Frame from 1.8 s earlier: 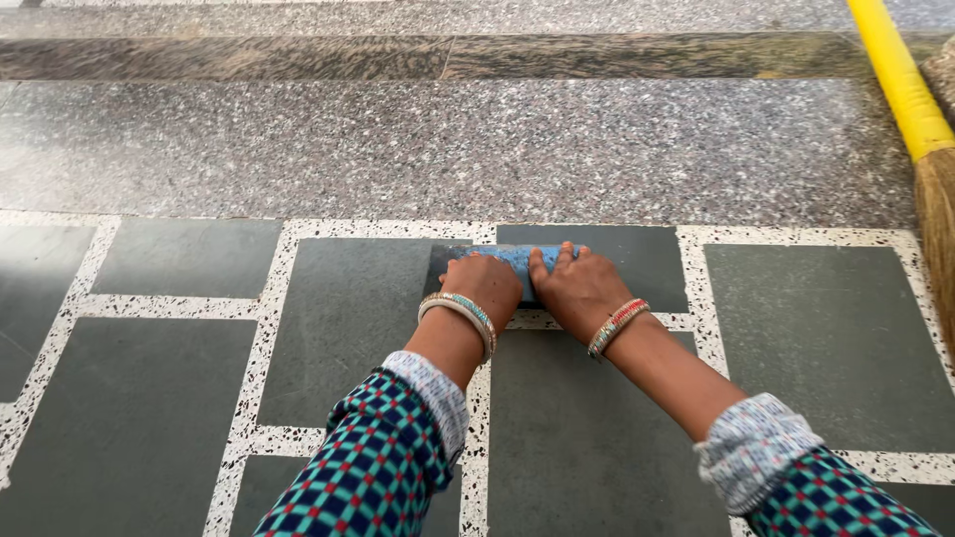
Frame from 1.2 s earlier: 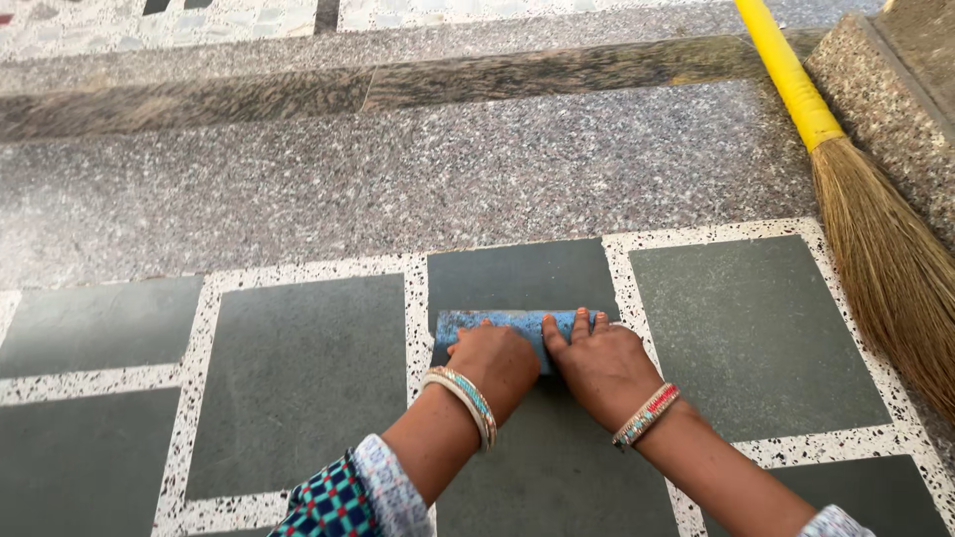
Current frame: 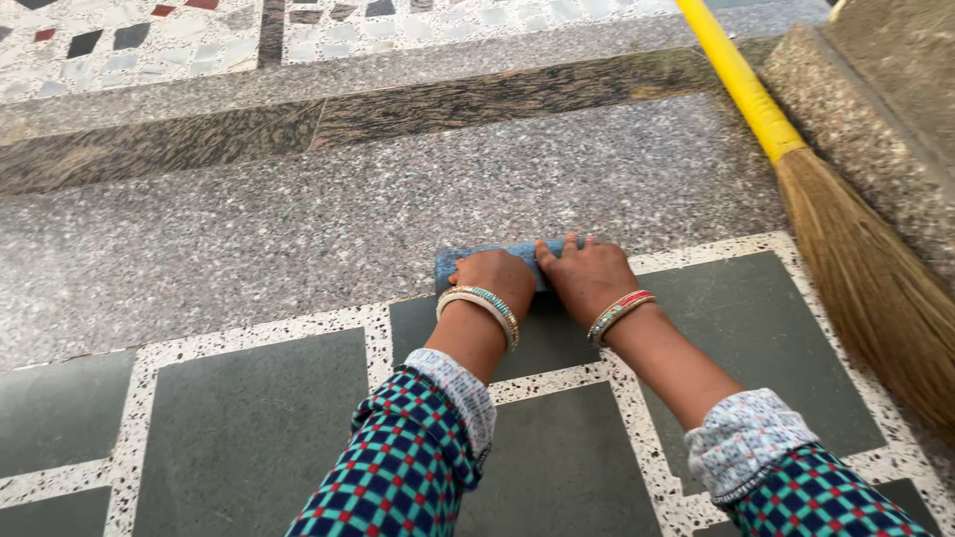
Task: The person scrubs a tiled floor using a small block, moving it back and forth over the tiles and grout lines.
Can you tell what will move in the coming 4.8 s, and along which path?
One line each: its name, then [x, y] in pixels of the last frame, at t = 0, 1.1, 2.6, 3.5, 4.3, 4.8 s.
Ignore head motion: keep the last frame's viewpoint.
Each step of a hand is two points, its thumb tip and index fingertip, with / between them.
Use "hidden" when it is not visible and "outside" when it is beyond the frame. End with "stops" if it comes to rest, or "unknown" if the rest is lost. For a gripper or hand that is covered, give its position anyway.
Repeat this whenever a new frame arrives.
flat blue-grey scrubbing block: [516, 265] [580, 294] [433, 351] [468, 344] [387, 432] [281, 390]
left hand: [507, 291]/[498, 286] [574, 328]/[568, 296] [422, 377]/[417, 362] [450, 380]/[446, 373] [366, 476]/[362, 425] [262, 403]/[261, 389]
right hand: [564, 265]/[543, 238] [637, 302]/[620, 269] [488, 347]/[467, 322] [520, 344]/[497, 315] [447, 414]/[422, 383] [326, 377]/[312, 352]

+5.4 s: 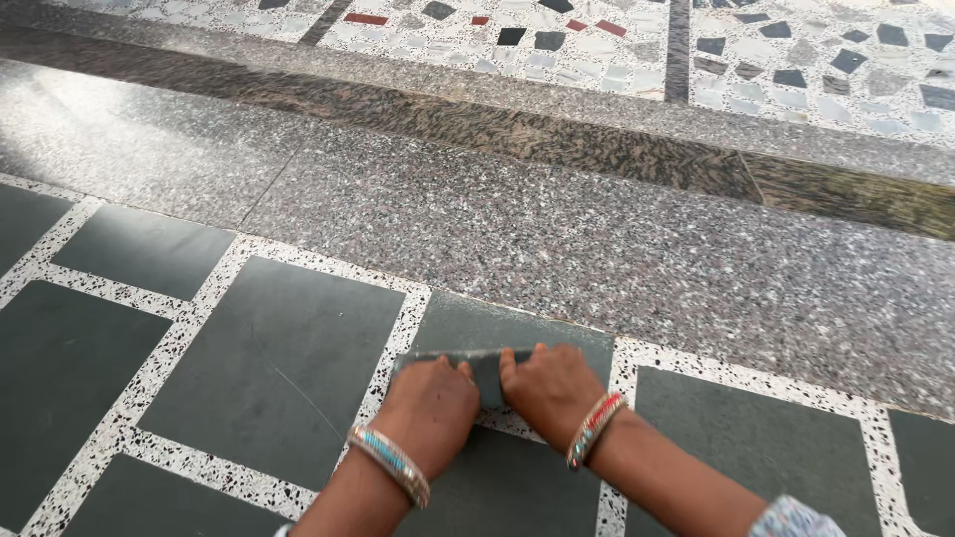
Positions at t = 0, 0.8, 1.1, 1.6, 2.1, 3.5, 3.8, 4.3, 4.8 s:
flat blue-grey scrubbing block: [477, 377] [454, 455] [423, 392] [387, 420] outside outside [305, 483] outside outside
left hand: [461, 389]/[456, 384] [427, 484]/[436, 433] [414, 410]/[414, 391] [369, 433]/[364, 432] outside outside/[310, 527] [285, 511]/[287, 475] outside outside
right hand: [526, 380]/[511, 352] [513, 453]/[487, 412] [477, 388]/[460, 360] [428, 406]/[422, 382] [406, 530]/[373, 497] [390, 513]/[364, 484] [360, 459]/[333, 437] outside outside/[308, 515]

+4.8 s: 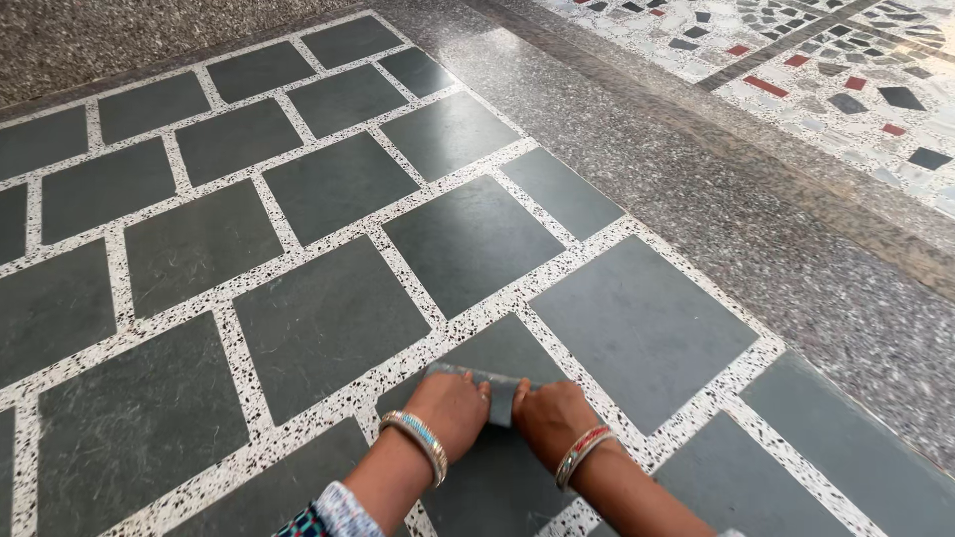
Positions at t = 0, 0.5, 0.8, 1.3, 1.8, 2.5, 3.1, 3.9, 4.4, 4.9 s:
flat blue-grey scrubbing block: [492, 395] [524, 353] [552, 403] [579, 403] [589, 445] [591, 378] [620, 351] [601, 347] [567, 375] [560, 317]
left hand: [474, 402]/[481, 380] [512, 368]/[505, 365] [534, 418]/[525, 412] [564, 425]/[557, 417] [584, 473]/[576, 434] [591, 400]/[578, 394] [623, 372]/[608, 368] [595, 364]/[583, 358] [558, 393]/[564, 355] [548, 331]/[556, 300]
right hand: [536, 410]/[527, 379] [561, 360]/[566, 349] [613, 423]/[590, 391] [630, 407]/[606, 382] [658, 455]/[625, 418] [644, 372]/[630, 354] [677, 354]/[656, 329] [651, 344]/[631, 320] [625, 378]/[604, 349] [608, 321]/[592, 295]

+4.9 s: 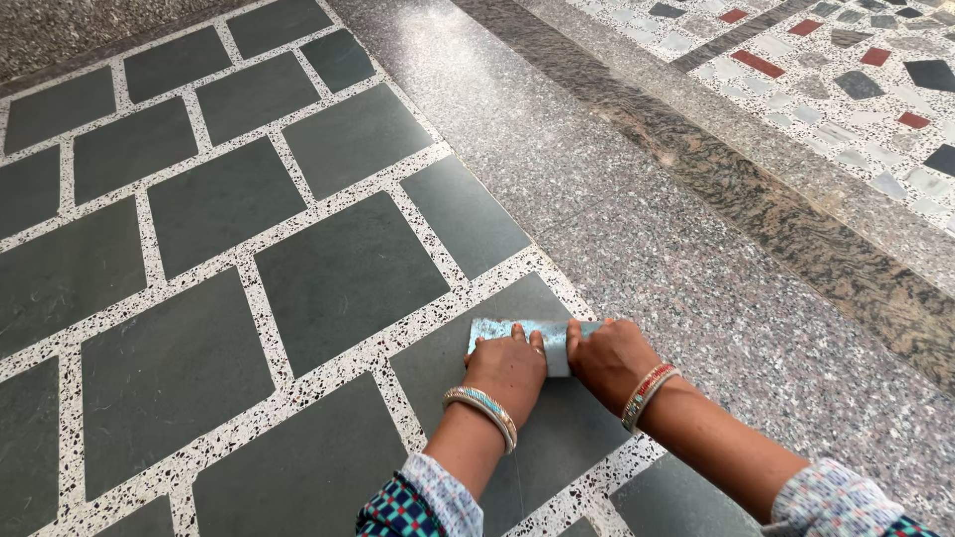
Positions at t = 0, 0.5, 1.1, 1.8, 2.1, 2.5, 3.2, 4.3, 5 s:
flat blue-grey scrubbing block: [537, 348] [536, 392] [538, 356] [543, 322] [533, 401] [504, 424] [494, 475] [474, 381] [515, 462]
left hand: [522, 365]/[533, 328] [526, 406]/[533, 373] [532, 366]/[523, 362] [534, 333]/[529, 324] [518, 415]/[527, 381] [495, 453]/[502, 408] [473, 499]/[487, 447] [463, 387]/[465, 370] [499, 507]/[497, 478]
right hand: [592, 351]/[574, 320] [596, 396]/[583, 365] [596, 356]/[597, 345] [590, 320]/[584, 304] [596, 405]/[590, 381] [569, 423]/[562, 401] [565, 476]/[536, 431] [541, 386]/[508, 349] [541, 483]/[519, 444]

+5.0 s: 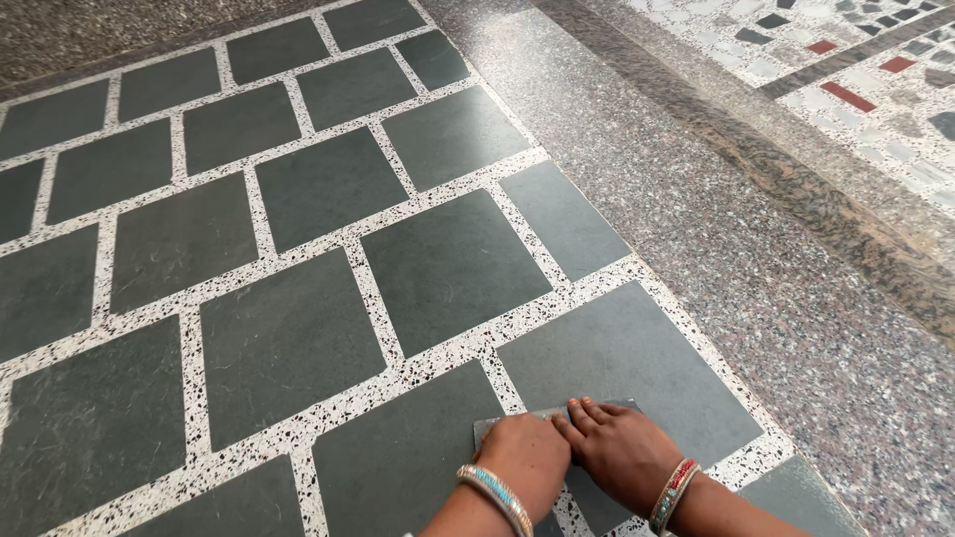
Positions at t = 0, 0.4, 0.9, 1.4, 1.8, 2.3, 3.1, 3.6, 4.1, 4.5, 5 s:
flat blue-grey scrubbing block: [555, 425] [573, 400] [553, 408] [535, 393] [505, 389] [506, 374] [509, 358] [519, 377] [503, 335] [503, 308] [502, 277]
left hand: [538, 462]/[537, 439] [548, 410]/[548, 409] [534, 428]/[529, 419] [523, 422]/[529, 402] [503, 417]/[509, 379] [493, 407]/[497, 377] [509, 382]/[510, 358] [511, 408]/[505, 398] [493, 357]/[488, 352] [478, 301]/[481, 301] [484, 295]/[488, 289]
right hand: [579, 446]/[560, 410] [587, 411]/[585, 405] [590, 433]/[573, 397] [576, 413]/[560, 380] [536, 404]/[521, 371] [525, 388]/[505, 356] [547, 366]/[521, 341] [551, 394]/[532, 367] [534, 350]/[518, 320] [519, 290]/[512, 284] [525, 289]/[514, 272]

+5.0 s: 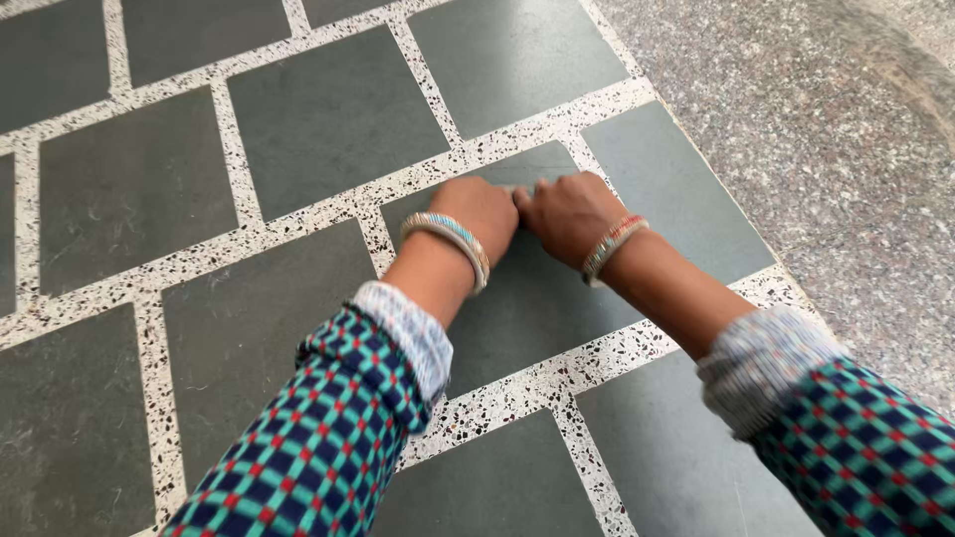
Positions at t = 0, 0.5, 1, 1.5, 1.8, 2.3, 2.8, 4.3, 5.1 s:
flat blue-grey scrubbing block: [515, 197] [522, 233] [519, 190] [512, 289] [521, 255] [529, 270] [550, 284] [438, 378] [466, 335]
left hand: [492, 219]/[496, 211] [504, 248]/[505, 244] [505, 200]/[505, 199] [484, 299]/[502, 269] [483, 256]/[488, 260] [504, 268]/[503, 278] [517, 295]/[518, 293] [366, 413]/[404, 363] [438, 359]/[455, 317]
right hand: [543, 213]/[529, 190] [543, 250]/[537, 230] [542, 205]/[547, 206] [525, 310]/[520, 283] [541, 257]/[529, 263] [555, 275]/[544, 278] [567, 296]/[550, 270] [431, 402]/[412, 358] [487, 358]/[472, 314]

